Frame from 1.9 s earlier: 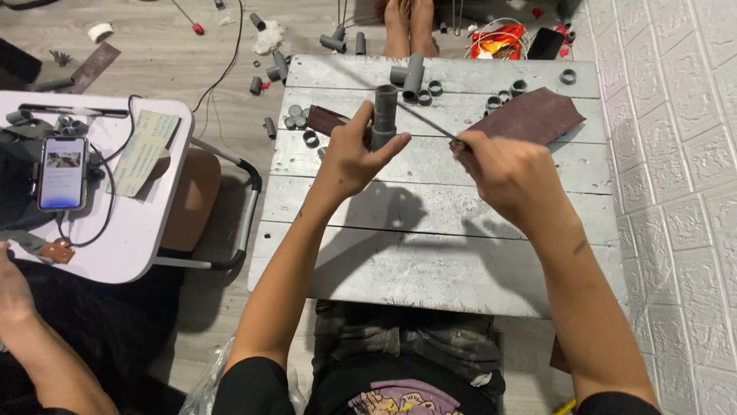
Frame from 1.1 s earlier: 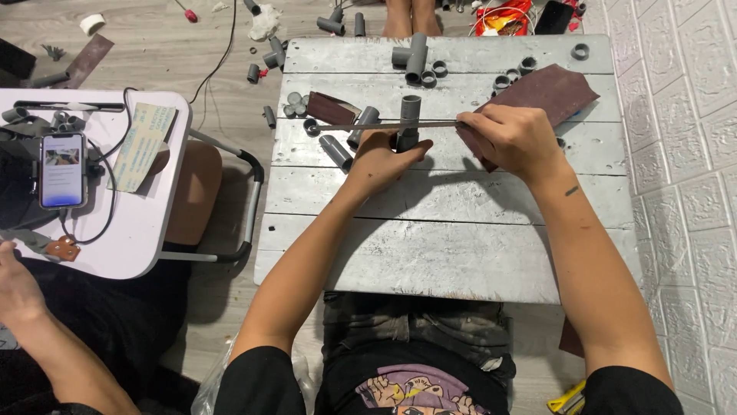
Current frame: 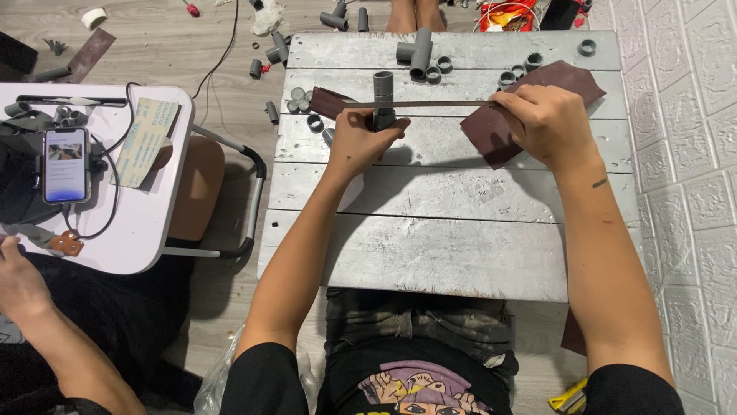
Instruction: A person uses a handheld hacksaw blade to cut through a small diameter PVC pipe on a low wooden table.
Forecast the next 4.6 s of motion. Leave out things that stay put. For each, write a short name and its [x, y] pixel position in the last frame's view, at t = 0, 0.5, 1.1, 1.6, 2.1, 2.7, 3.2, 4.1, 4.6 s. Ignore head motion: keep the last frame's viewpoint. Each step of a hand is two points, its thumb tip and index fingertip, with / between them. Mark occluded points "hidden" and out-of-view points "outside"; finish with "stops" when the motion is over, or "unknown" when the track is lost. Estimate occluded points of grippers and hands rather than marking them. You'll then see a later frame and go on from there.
short grey PVC pipe with fitting: [383, 101] [382, 101] [410, 117] [413, 120] [403, 115] [380, 101] [389, 103] stops
bare metal hacksaw blade: [424, 104] [423, 104] [395, 120] [381, 123] [400, 119] [438, 99] [428, 103] stops
left hand: [406, 126]/[393, 141] [402, 127]/[390, 140] [428, 146]/[409, 156] [430, 144]/[412, 155] [421, 145]/[406, 151] [406, 125]/[398, 128] [412, 131]/[404, 129] stops
right hand: [498, 96]/[497, 99] [499, 95]/[496, 98] [470, 111]/[468, 114] [457, 117]/[453, 119] [472, 109]/[471, 113] [525, 93]/[512, 85] [511, 95]/[500, 89] stops

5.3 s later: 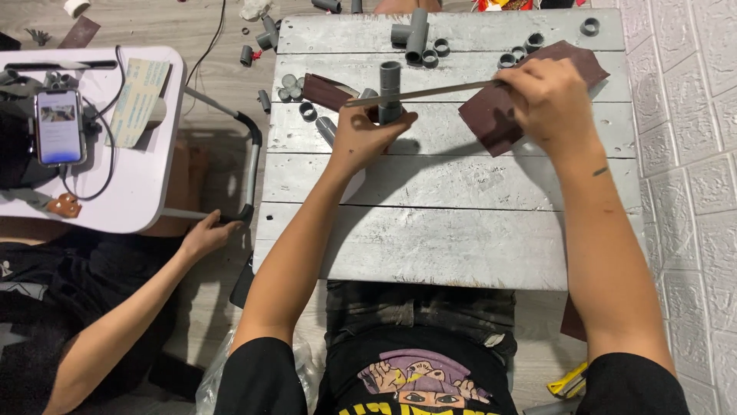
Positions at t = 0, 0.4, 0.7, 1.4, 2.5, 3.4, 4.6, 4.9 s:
bare metal hacksaw blade: [427, 92] [431, 88] [423, 90] [422, 95] [421, 100] [432, 88] [404, 99] [416, 89]
right hand: [507, 80]/[498, 75] [513, 80]/[505, 71] [505, 84]/[496, 74] [502, 89]/[492, 77] [501, 90]/[490, 82] [513, 79]/[505, 75] [489, 86]/[480, 84] [502, 82]/[493, 75]

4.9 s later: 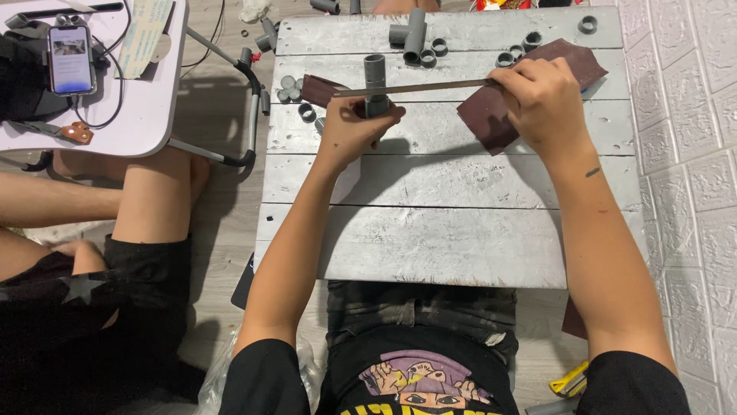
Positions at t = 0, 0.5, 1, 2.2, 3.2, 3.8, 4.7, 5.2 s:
short grey PVC pipe with fitting: [375, 85] [382, 89] [389, 91] [383, 88] [382, 86] [387, 92] [387, 92] [371, 87]
right hand: [502, 80]/[493, 73] [498, 80]/[492, 74] [496, 82]/[487, 76] [499, 85]/[491, 76] [500, 83]/[490, 75] [491, 87]/[481, 81] [488, 85]/[481, 80] [502, 82]/[490, 72]

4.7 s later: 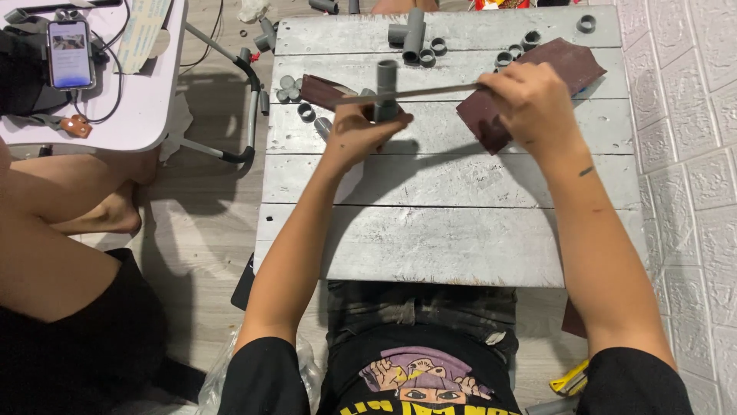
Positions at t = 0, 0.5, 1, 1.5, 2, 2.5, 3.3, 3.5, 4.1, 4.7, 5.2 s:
short grey PVC pipe with fitting: [387, 92] [371, 87] [388, 93] [392, 97] [380, 88] [376, 86] [390, 92] [382, 91] [390, 92] [376, 87] [379, 89]
bare metal hacksaw blade: [410, 93] [414, 87] [400, 98] [406, 101] [411, 89] [424, 85] [423, 93] [426, 89] [415, 105] [433, 85] [428, 87]
right hand: [488, 85]/[481, 80] [502, 82]/[490, 72] [486, 89]/[474, 82] [488, 88]/[479, 81] [498, 88]/[484, 78] [508, 81]/[498, 69] [505, 83]/[495, 75] [506, 90]/[499, 74] [502, 92]/[489, 81] [520, 78]/[508, 69] [510, 78]/[503, 69]

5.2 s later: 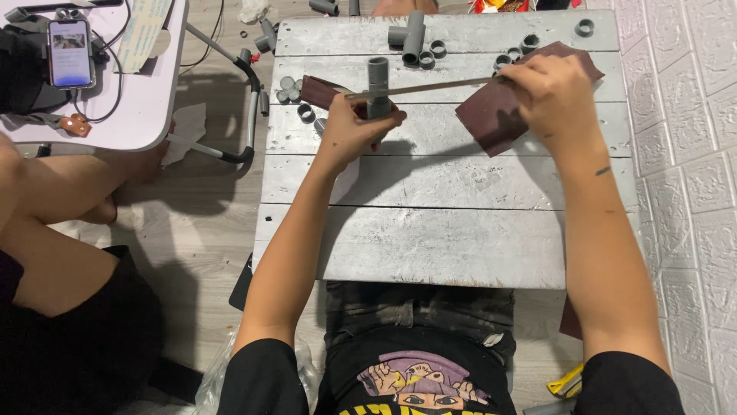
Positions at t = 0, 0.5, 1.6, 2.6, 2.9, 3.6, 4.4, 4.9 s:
short grey PVC pipe with fitting: [379, 89] [379, 88] [378, 88] [398, 97] [395, 95] [375, 87] [382, 89] [397, 98]
bare metal hacksaw blade: [428, 86] [428, 86] [437, 84] [414, 100] [416, 98] [429, 87] [412, 91] [393, 104]
left hand: [404, 120]/[397, 116] [405, 119]/[395, 115] [404, 119]/[395, 113] [422, 134]/[414, 125] [419, 131]/[408, 119] [402, 120]/[397, 115] [405, 128]/[405, 116] [418, 132]/[402, 120]
right hand: [510, 78]/[503, 69] [512, 80]/[502, 69] [520, 76]/[510, 66] [498, 96]/[488, 81] [505, 95]/[490, 79] [522, 86]/[507, 71] [505, 94]/[488, 79] [496, 109]/[473, 89]

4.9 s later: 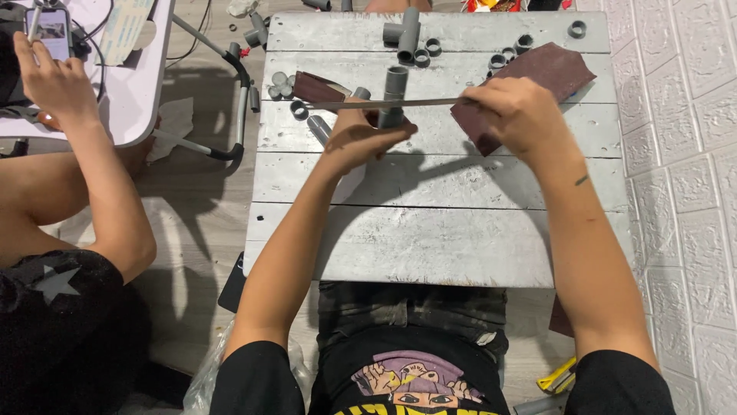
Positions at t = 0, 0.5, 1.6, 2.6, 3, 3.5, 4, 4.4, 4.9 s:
short grey PVC pipe with fitting: [393, 98] [365, 86] [396, 105] [379, 91] [402, 100] [372, 86] [380, 91] [407, 106] [368, 85]
bare metal hacksaw blade: [388, 104] [404, 89] [377, 110] [421, 93] [385, 107] [428, 87] [428, 94] [402, 116] [434, 84]
left hand: [413, 133]/[397, 120] [392, 119]/[389, 121] [411, 138]/[404, 140] [399, 125]/[397, 121] [421, 131]/[406, 123] [400, 116]/[390, 116] [398, 119]/[383, 117] [417, 134]/[409, 123] [395, 111]/[390, 113]
right hand: [490, 111]/[468, 90] [495, 97]/[482, 81] [454, 101]/[450, 102] [500, 90]/[494, 81] [462, 101]/[461, 100] [515, 83]/[501, 72] [509, 95]/[499, 78] [479, 104]/[466, 94] [519, 82]/[506, 71]

